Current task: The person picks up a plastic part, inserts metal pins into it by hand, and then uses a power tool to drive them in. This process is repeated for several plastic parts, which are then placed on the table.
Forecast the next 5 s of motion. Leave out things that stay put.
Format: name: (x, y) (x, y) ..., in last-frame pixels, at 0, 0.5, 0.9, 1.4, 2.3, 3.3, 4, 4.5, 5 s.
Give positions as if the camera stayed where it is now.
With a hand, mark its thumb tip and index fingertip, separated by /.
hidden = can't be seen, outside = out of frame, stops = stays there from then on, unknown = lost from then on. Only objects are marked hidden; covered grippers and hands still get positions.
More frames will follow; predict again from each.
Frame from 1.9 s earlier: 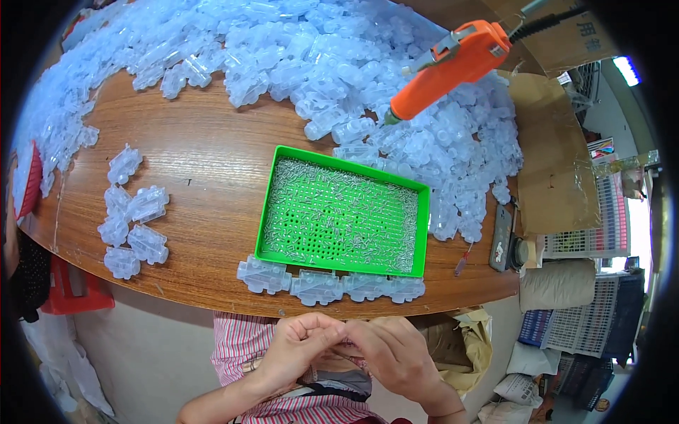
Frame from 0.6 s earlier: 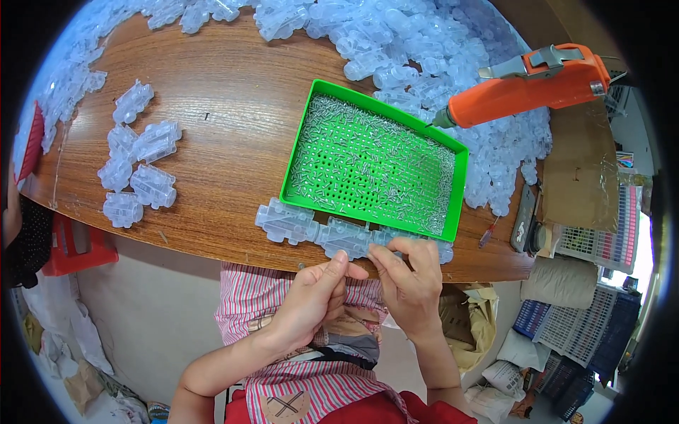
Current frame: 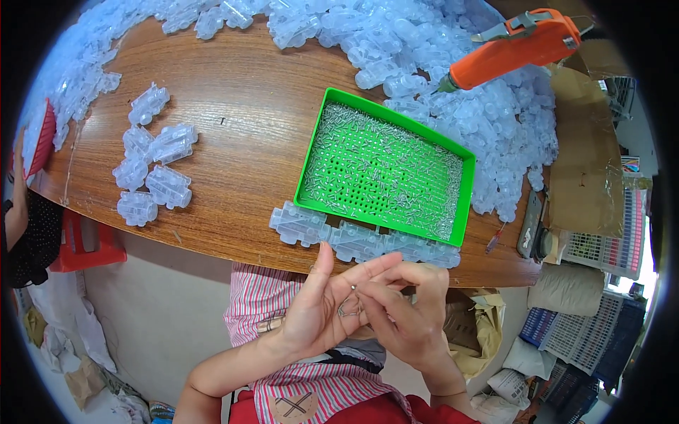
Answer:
handful of small metal pins: (348, 308) (346, 313) hidden hidden (329, 305) hidden hidden (293, 303) (321, 294)
left hand: (321, 243)/(395, 259) (324, 254)/(389, 267) (331, 270)/(349, 274) (325, 267)/(350, 268) (305, 243)/(370, 243) (347, 282)/(363, 283) (290, 256)/(320, 272) (277, 250)/(332, 250) (280, 228)/(359, 220)
right hand: (371, 298)/(368, 287) (367, 300)/(369, 291) (373, 266)/(376, 260) (369, 267)/(369, 255) (359, 315)/(350, 300) (363, 291)/(366, 276) (349, 247)/(352, 239) (367, 254)/(365, 242) (336, 308)/(335, 292)

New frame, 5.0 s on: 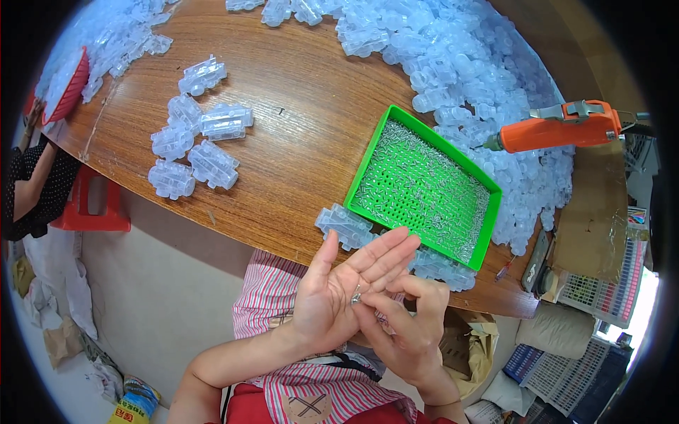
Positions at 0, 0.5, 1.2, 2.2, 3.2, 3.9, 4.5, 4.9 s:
handful of small metal pins: (355, 297) (349, 300) hidden hidden (329, 295) hidden hidden (309, 297)
left hand: (327, 228)/(399, 233) (338, 239)/(396, 243) (372, 282)/(386, 283) (341, 256)/(358, 277) (306, 224)/(384, 243) (311, 254)/(342, 269) (296, 245)/(335, 259) (286, 222)/(369, 240)
right hand: (364, 312)/(370, 297) (363, 309)/(368, 299) (390, 302)/(391, 289) (380, 256)/(384, 250) (360, 297)/(356, 284) (365, 256)/(365, 244) (367, 258)/(358, 241) (345, 305)/(336, 293)

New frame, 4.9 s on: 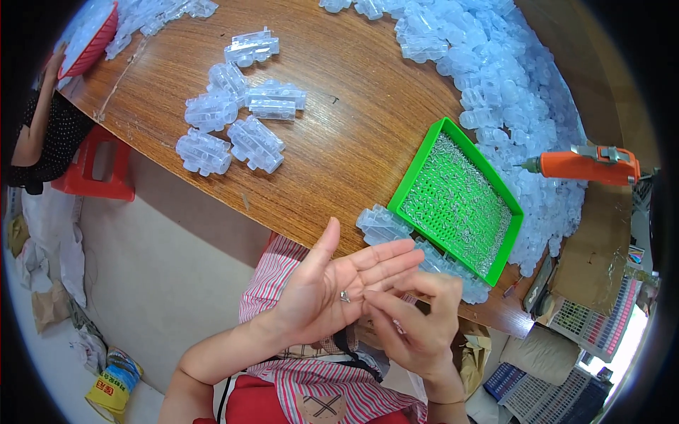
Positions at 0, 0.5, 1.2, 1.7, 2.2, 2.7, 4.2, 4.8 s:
orange electric screwdriver: (588, 166) (588, 166) (588, 166) (588, 166) (588, 166) (588, 166) (513, 160) (504, 171)
handful of small metal pins: (344, 297) (350, 300) (283, 283) (277, 281) (416, 198) hidden hidden hidden
left hand: (331, 217)/(407, 245) (339, 223)/(410, 248) (261, 224)/(310, 212) (253, 223)/(300, 207) (426, 130)/(460, 138) (476, 136)/(479, 139) (533, 200)/(549, 114) (524, 211)/(541, 119)
right hand: (377, 307)/(376, 295) (365, 302)/(366, 294) (378, 232)/(384, 224) (378, 234)/(383, 224) (509, 276)/(506, 267) (530, 273)/(538, 260) (385, 149)/(402, 117) (387, 178)/(401, 152)

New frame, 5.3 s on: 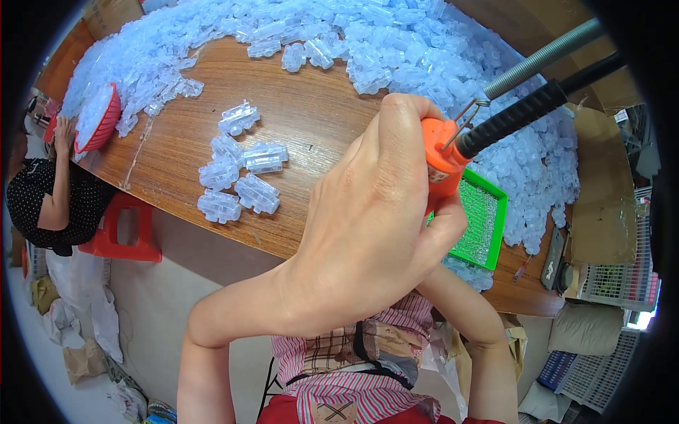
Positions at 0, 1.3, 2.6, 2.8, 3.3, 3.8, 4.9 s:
orange electric screwdriver: (439, 167) (440, 171) (415, 195) (420, 196) (427, 206) (411, 208) (405, 232)
left hand: (442, 191)/(422, 113) (440, 202)/(417, 119) (379, 282)/(334, 194) (374, 256)/(362, 203) (371, 254)/(350, 208) (370, 252)/(347, 209) (367, 250)/(351, 210)
right hand: (344, 211)/(352, 190) (338, 240)/(348, 222) (371, 186)/(363, 186) (400, 185)/(373, 180) (429, 212)/(377, 189) (407, 214)/(366, 194) (370, 267)/(361, 225)

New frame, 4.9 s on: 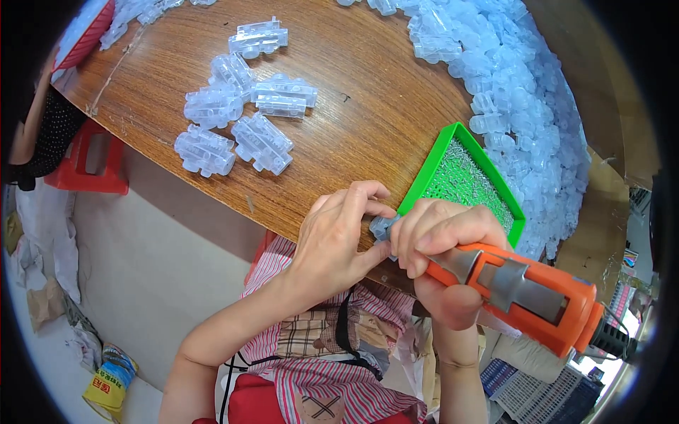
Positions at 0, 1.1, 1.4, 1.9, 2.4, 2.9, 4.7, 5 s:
orange electric screwdriver: (501, 284) (528, 275) (519, 283) (513, 284) (552, 286) (545, 291) (533, 350) (506, 342)
translucent plastic part: (384, 231) (385, 241) (384, 241) (384, 242) (365, 241) (365, 279) (381, 290) (369, 286)
left hand: (384, 243)/(381, 194) (380, 252)/(376, 201) (380, 252)/(377, 204) (383, 252)/(379, 210) (368, 253)/(359, 210) (363, 283)/(341, 284) (379, 293)/(363, 301) (365, 291)/(353, 298)
right hand: (458, 325)/(428, 242) (502, 286)/(457, 227) (492, 307)/(449, 244) (465, 299)/(433, 234) (554, 319)/(499, 227) (523, 329)/(488, 250) (523, 394)/(502, 324) (489, 391)/(467, 315)

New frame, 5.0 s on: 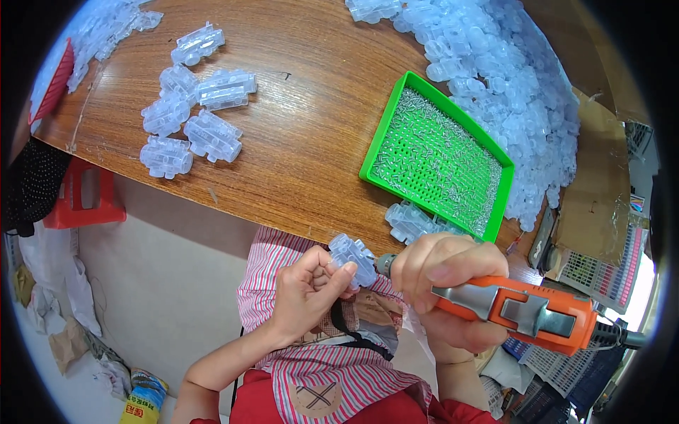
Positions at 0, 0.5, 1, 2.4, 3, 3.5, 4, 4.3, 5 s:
orange electric screwdriver: (496, 303) (486, 298) (474, 318) (577, 186) (568, 263) (528, 301) (496, 297) (485, 310) (531, 311)
translucent plastic part: (352, 261) (356, 259) (359, 255) (315, 130) stops
translucent plastic part: (410, 223) (410, 223) (410, 223) (435, 237) (388, 271) (355, 269) (360, 265) (360, 265) (354, 271)
left hand: (348, 266)/(337, 275) (353, 266)/(340, 273) (359, 263)/(343, 272) (392, 245)/(414, 219) (381, 287)/(377, 224) (356, 269)/(350, 268) (362, 268)/(351, 270) (364, 270)/(349, 269) (355, 270)/(358, 261)
right hand: (483, 366)/(440, 273) (458, 364)/(420, 277) (435, 368)/(414, 286) (585, 204)/(550, 133) (565, 270)/(529, 209) (539, 341)/(463, 248) (494, 350)/(427, 247) (467, 361)/(416, 273) (541, 377)/(481, 269)

